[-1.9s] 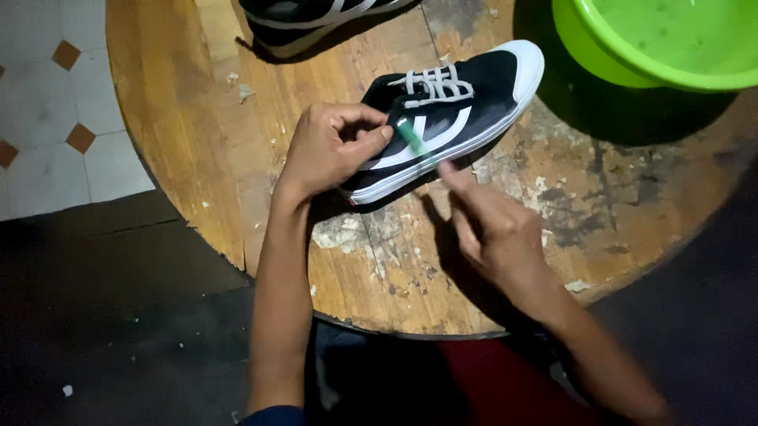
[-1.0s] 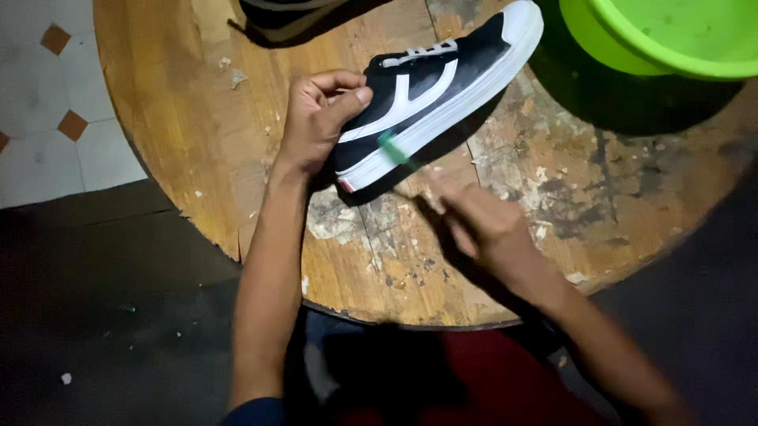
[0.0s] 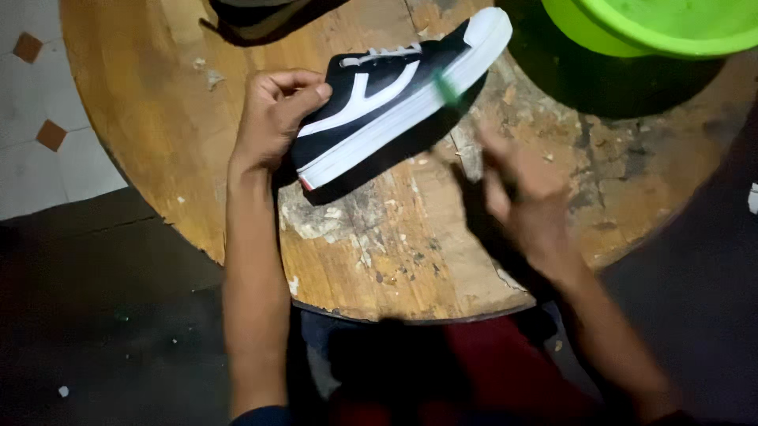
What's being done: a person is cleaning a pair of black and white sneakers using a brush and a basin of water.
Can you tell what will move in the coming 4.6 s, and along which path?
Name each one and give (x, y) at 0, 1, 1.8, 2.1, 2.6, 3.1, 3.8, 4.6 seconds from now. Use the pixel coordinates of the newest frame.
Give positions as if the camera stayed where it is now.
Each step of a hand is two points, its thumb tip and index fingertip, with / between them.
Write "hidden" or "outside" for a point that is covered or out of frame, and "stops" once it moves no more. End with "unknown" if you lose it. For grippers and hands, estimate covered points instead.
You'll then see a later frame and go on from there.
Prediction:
black and white sneaker: (393, 95) (414, 77) (415, 81) (412, 86) (407, 90) (406, 96) (396, 94) (406, 114)
green toothbrush: (465, 116) (426, 128) (406, 143) (402, 149) (416, 168) (414, 187) (435, 147) (482, 122)
left hand: (331, 91)/(334, 91) (354, 88)/(357, 87) (355, 96)/(357, 90) (357, 100)/(359, 95) (361, 108)/(354, 109) (363, 111)/(353, 114) (345, 110)/(344, 116) (362, 124)/(354, 123)
right hand: (498, 159)/(483, 133) (447, 182)/(423, 158) (414, 196)/(401, 165) (415, 207)/(402, 172) (446, 211)/(420, 192) (451, 218)/(432, 194) (472, 195)/(458, 157) (492, 176)/(475, 142)

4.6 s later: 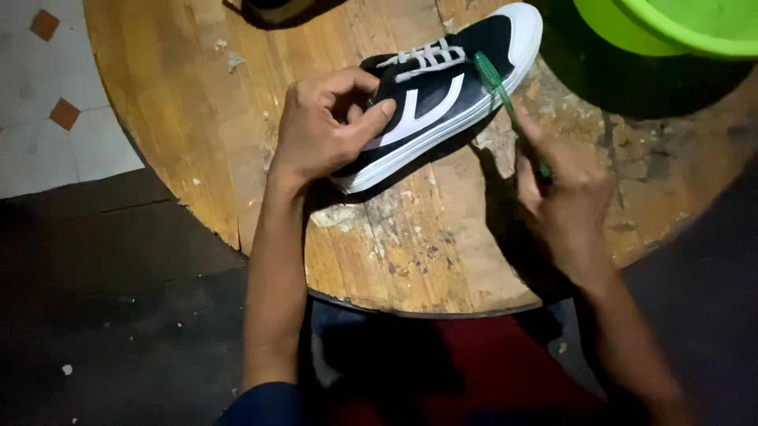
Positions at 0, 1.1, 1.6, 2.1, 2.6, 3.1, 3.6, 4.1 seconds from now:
black and white sneaker: (436, 97) (441, 58) (429, 74) (431, 75) (433, 85) (436, 89) (433, 88) (417, 137)
green toothbrush: (510, 110) (492, 102) (469, 79) (458, 111) (459, 119) (488, 98) (522, 111) (512, 138)
left hand: (390, 105)/(382, 105) (393, 75)/(397, 55) (385, 65)/(386, 67) (390, 84)/(403, 73) (391, 87)/(398, 81) (393, 89)/(402, 87) (391, 133)/(404, 104) (404, 142)/(402, 106)
right hand: (516, 166)/(503, 129) (509, 144)/(507, 108) (493, 116)/(478, 83) (484, 143)/(473, 112) (486, 152)/(470, 120) (506, 135)/(488, 110) (539, 144)/(522, 120) (565, 146)/(524, 119)

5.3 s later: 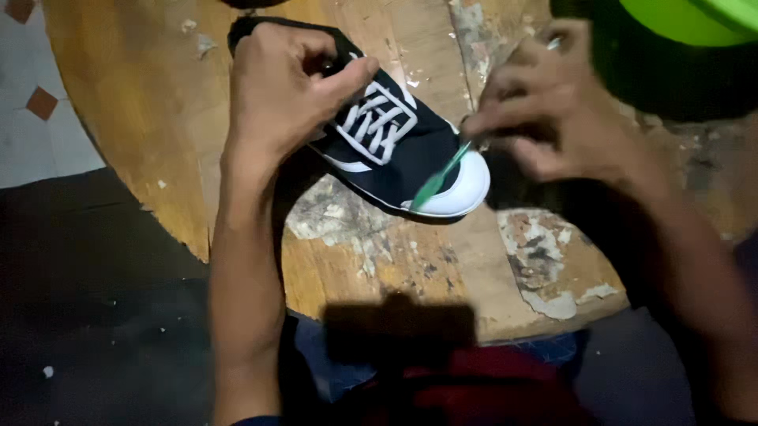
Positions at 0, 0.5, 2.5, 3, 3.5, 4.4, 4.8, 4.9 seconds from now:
black and white sneaker: (367, 124) (364, 122) (319, 90) (317, 103) (336, 119) (355, 103) stops
green toothbrush: (462, 149) (465, 144) hidden hidden hidden (496, 78) (468, 108) (483, 89)
left hand: (369, 55)/(304, 86) (372, 52)/(308, 88) (271, 25)/(267, 93) (270, 39)/(265, 101) (321, 52)/(284, 95) (340, 26)/(302, 90) stops

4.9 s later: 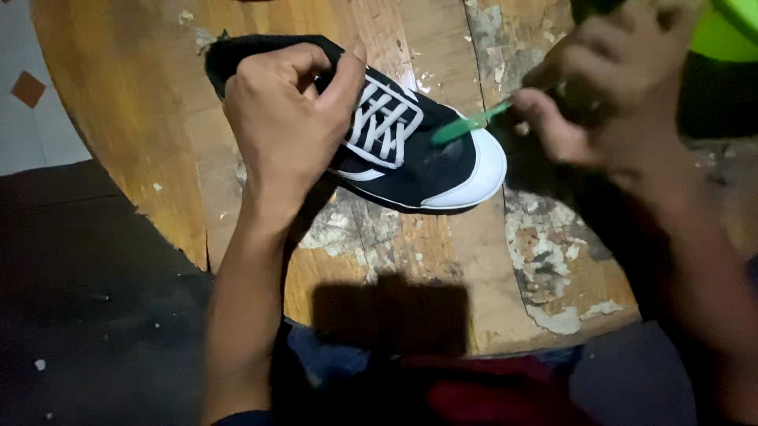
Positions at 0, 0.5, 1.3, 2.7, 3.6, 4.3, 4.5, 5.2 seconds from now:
black and white sneaker: (367, 125) (373, 129) (371, 129) (358, 132) (363, 141) stops
green toothbrush: (497, 110) (509, 112) (511, 116) (512, 115) (489, 144) (514, 114) (501, 125) (508, 119)
left hand: (355, 43)/(315, 115) (382, 52)/(326, 66) (412, 119)/(399, 90) (390, 111)/(380, 83) (390, 112)/(380, 86) (386, 113)/(369, 92) stops
right hand: (503, 105)/(532, 91) (521, 106)/(549, 97) (515, 108)/(543, 107) (516, 109)/(540, 101) (510, 119)/(538, 105) (517, 120)/(542, 100) (515, 121)/(541, 106) (519, 116)/(552, 100)

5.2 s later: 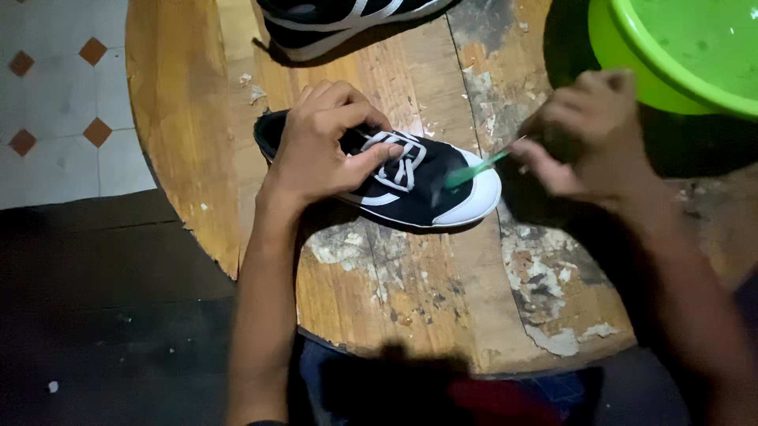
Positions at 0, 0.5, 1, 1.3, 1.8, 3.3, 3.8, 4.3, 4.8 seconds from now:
green toothbrush: (497, 156) (500, 152) (497, 144) (492, 144) (488, 144) (507, 150) (498, 159) (485, 182) (491, 174)
right hand: (505, 154)/(532, 143) (503, 155)/(524, 145) (506, 144)/(523, 134) (495, 146)/(519, 136) (498, 142)/(520, 131) (512, 153)/(535, 140) (507, 152)/(532, 142) (502, 163)/(525, 151) (503, 163)/(531, 153)

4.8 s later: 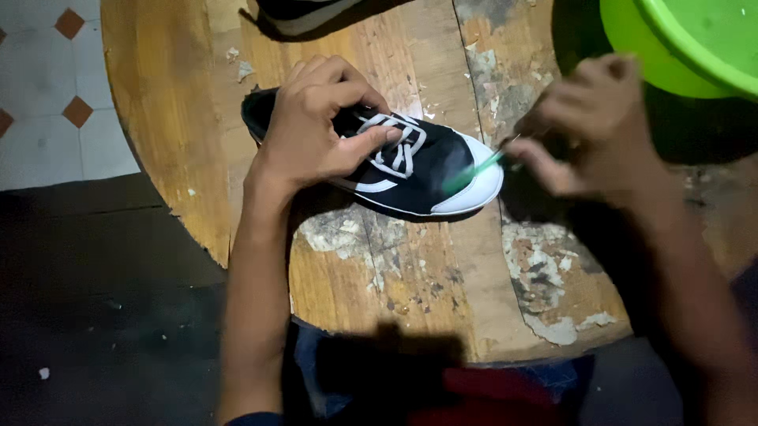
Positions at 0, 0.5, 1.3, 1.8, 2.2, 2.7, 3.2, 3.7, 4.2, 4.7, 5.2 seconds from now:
green toothbrush: (495, 157) (513, 150) (482, 162) (487, 156) (498, 142) (481, 165) (483, 161) (505, 142) (485, 161) (489, 157) (505, 138)
right hand: (508, 146)/(538, 136) (523, 148)/(557, 138) (499, 141)/(526, 134) (510, 136)/(535, 125) (510, 139)/(535, 127) (498, 150)/(526, 136) (499, 151)/(524, 139) (511, 144)/(540, 132) (502, 149)/(527, 137) (506, 145)/(530, 133) (513, 140)/(542, 126)

